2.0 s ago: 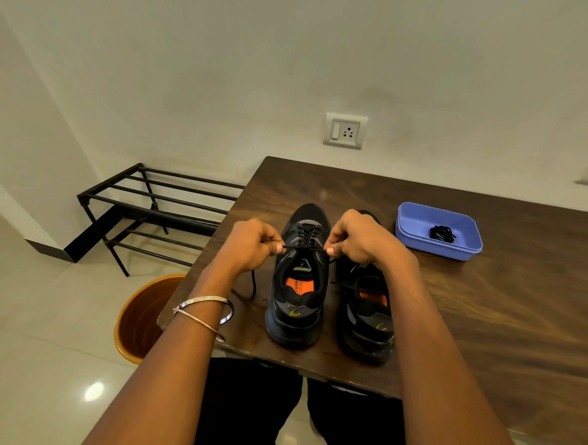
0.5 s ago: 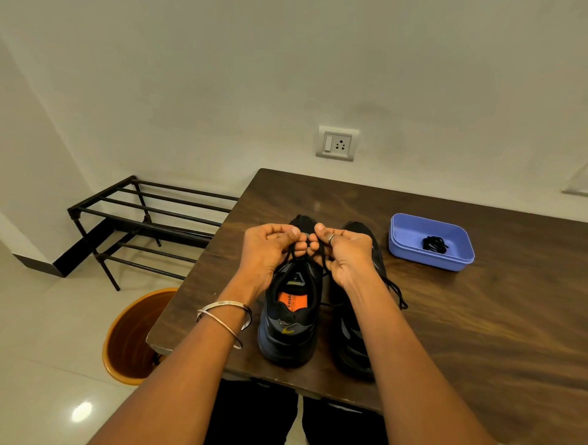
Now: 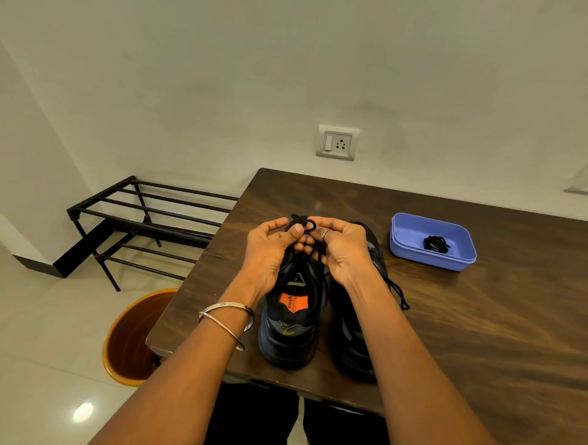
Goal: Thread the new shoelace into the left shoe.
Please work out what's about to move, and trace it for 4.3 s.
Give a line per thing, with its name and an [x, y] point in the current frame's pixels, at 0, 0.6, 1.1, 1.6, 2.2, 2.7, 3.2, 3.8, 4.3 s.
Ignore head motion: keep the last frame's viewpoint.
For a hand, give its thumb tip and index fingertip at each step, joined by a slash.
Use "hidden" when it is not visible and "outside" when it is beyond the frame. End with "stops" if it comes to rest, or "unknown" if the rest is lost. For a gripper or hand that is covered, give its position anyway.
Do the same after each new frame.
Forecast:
black shoelace: [305, 229] [301, 230] [306, 238] [309, 241] [293, 245] [295, 238] [298, 236] [300, 253] [297, 259]
left hand: [300, 229]/[293, 222] [302, 226]/[302, 231] [303, 236]/[303, 227] [304, 235]/[308, 229] [291, 238]/[293, 240] [281, 222]/[295, 232] [295, 228]/[299, 225] [257, 235]/[277, 246] [257, 254]/[261, 250]
right hand: [312, 233]/[305, 225] [305, 236]/[301, 225] [307, 220]/[307, 225] [309, 228]/[307, 235] [294, 242]/[303, 241] [307, 236]/[306, 236] [302, 236]/[303, 233] [331, 255]/[331, 264] [342, 273]/[337, 270]

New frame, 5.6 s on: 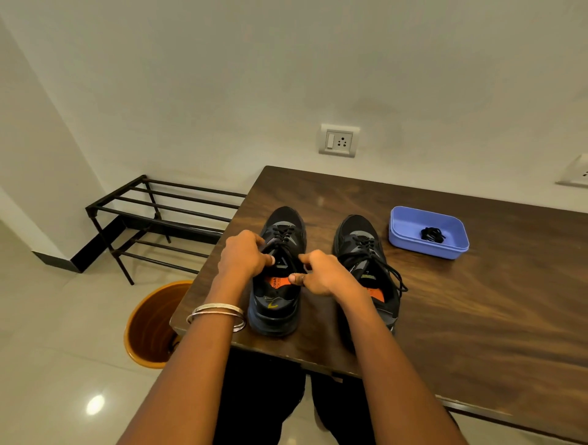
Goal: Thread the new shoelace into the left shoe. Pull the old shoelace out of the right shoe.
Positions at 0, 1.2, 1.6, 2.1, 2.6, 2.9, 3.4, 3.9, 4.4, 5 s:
black sneaker with orange insole: [278, 272] [315, 258] stops
black shoelace: [369, 256] [414, 237] [399, 265] [391, 245] [382, 247] [387, 250] [385, 250] [386, 244] [398, 248] [391, 255]
left hand: [274, 258]/[263, 244] [371, 276]/[363, 248] [370, 273]/[367, 247] [365, 238]/[370, 231] [335, 210]/[336, 206] [371, 253]/[371, 252] [359, 254]/[367, 255] [370, 208]/[368, 235] [331, 185]/[331, 173] [366, 248]/[366, 239]
right hand: [292, 274]/[302, 257] [439, 216]/[426, 215] [401, 258]/[409, 250] [375, 269]/[372, 245] [380, 255]/[372, 236] [381, 256]/[378, 239] [386, 260]/[373, 243] [380, 253]/[368, 244] [518, 191]/[488, 185] [377, 268]/[392, 269]

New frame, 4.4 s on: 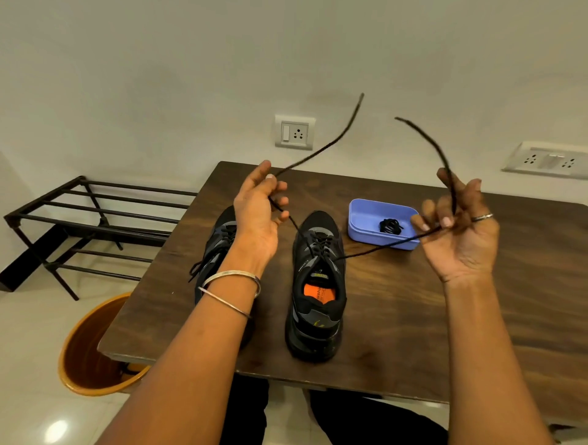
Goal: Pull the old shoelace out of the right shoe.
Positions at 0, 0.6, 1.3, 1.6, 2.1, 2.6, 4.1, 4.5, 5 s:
black shoelace: [322, 252] [330, 254] [330, 251] [323, 247] [318, 242] [322, 251] [304, 235] [308, 245] [310, 245]
left hand: [275, 179]/[275, 166] [319, 246]/[319, 236] [314, 238]/[313, 242] [305, 245]/[320, 238] [305, 232]/[316, 232] [318, 261]/[319, 246] [278, 209]/[282, 211] [275, 206]/[274, 204] [304, 237]/[302, 234]
right hand: [463, 178]/[435, 174] [330, 267]/[346, 266] [331, 274]/[344, 271] [325, 273]/[334, 274] [329, 275]/[330, 278] [326, 275]/[329, 275] [332, 272]/[335, 282] [332, 273]/[334, 281] [324, 257]/[329, 240]

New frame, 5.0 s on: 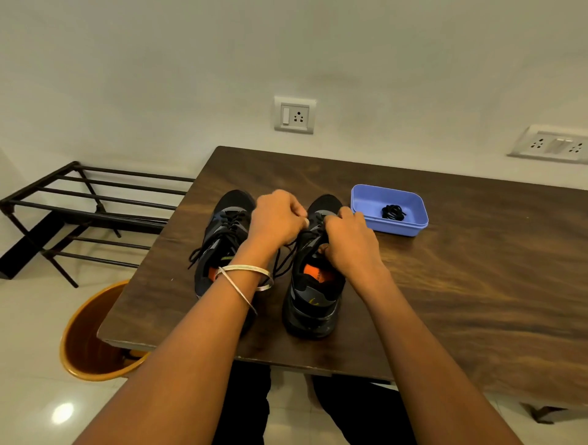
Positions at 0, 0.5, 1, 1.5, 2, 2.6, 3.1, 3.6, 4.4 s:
black sneaker with orange insole: [315, 268] [314, 268] [316, 268] [320, 266] [320, 268] [319, 267] [321, 266] [321, 267] [328, 270]
black shoelace: [311, 230] [317, 229] [317, 228] [339, 232] [322, 232] [323, 234] [337, 235] [344, 242] [339, 234]
left hand: [304, 223]/[302, 219] [312, 248]/[297, 239] [310, 247]/[297, 236] [320, 254]/[300, 238] [317, 252]/[297, 238] [320, 255]/[298, 241] [320, 257]/[300, 244] [328, 246]/[305, 236] [327, 233]/[323, 226]
right hand: [324, 242]/[330, 226] [333, 231]/[334, 230] [327, 240]/[326, 234] [374, 219]/[371, 217] [337, 225]/[333, 232] [327, 239]/[327, 230] [355, 228]/[345, 228] [413, 225]/[422, 225] [337, 248]/[350, 251]

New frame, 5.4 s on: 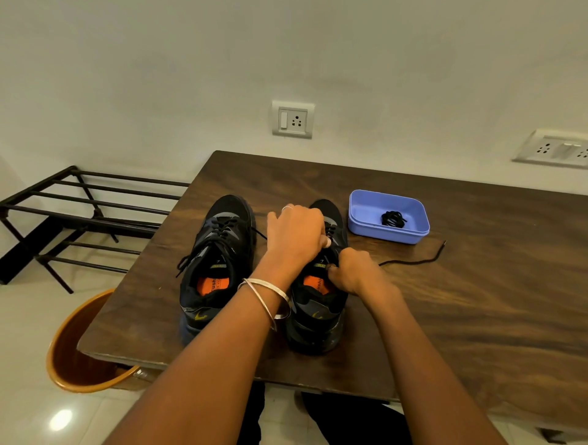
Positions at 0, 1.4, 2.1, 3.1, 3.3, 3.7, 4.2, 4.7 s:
black shoelace: [331, 240] [314, 238] [332, 240] [331, 239] [326, 237] [323, 237] [322, 236] [317, 233]
left hand: [327, 232]/[320, 228] [293, 190]/[301, 195] [320, 229]/[317, 239] [320, 230]/[323, 237] [313, 226]/[325, 231] [288, 227]/[294, 219] [312, 236]/[301, 232] [312, 249]/[301, 246]
right hand: [328, 268]/[339, 271] [330, 266]/[334, 271] [331, 266]/[336, 271] [329, 265]/[335, 268] [328, 265]/[334, 269] [330, 264]/[335, 271] [323, 267]/[340, 260] [325, 241]/[325, 234]

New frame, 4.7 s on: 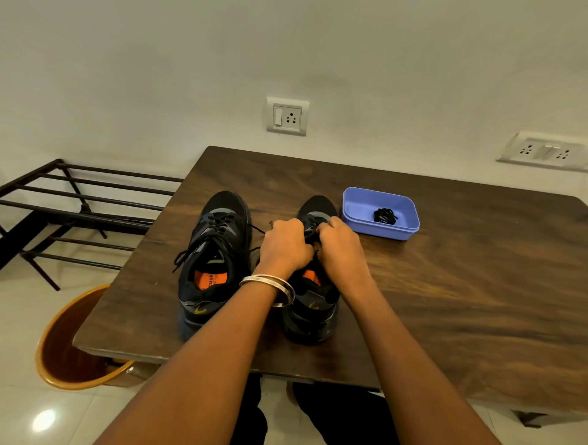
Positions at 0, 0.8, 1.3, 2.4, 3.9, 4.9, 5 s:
black shoelace: [313, 229] [315, 231] [336, 229] [332, 235] [318, 234] [325, 233] [326, 231]
left hand: [308, 244]/[297, 242] [309, 251]/[294, 252] [307, 252]/[295, 252] [308, 252]/[295, 252] [309, 250]/[298, 253] [317, 225]/[319, 218] [317, 225]/[319, 219]
right hand: [321, 237]/[321, 230] [320, 239]/[320, 232] [368, 222]/[369, 215] [355, 219]/[353, 202] [323, 236]/[325, 239] [325, 250]/[336, 245] [331, 247]/[337, 248]

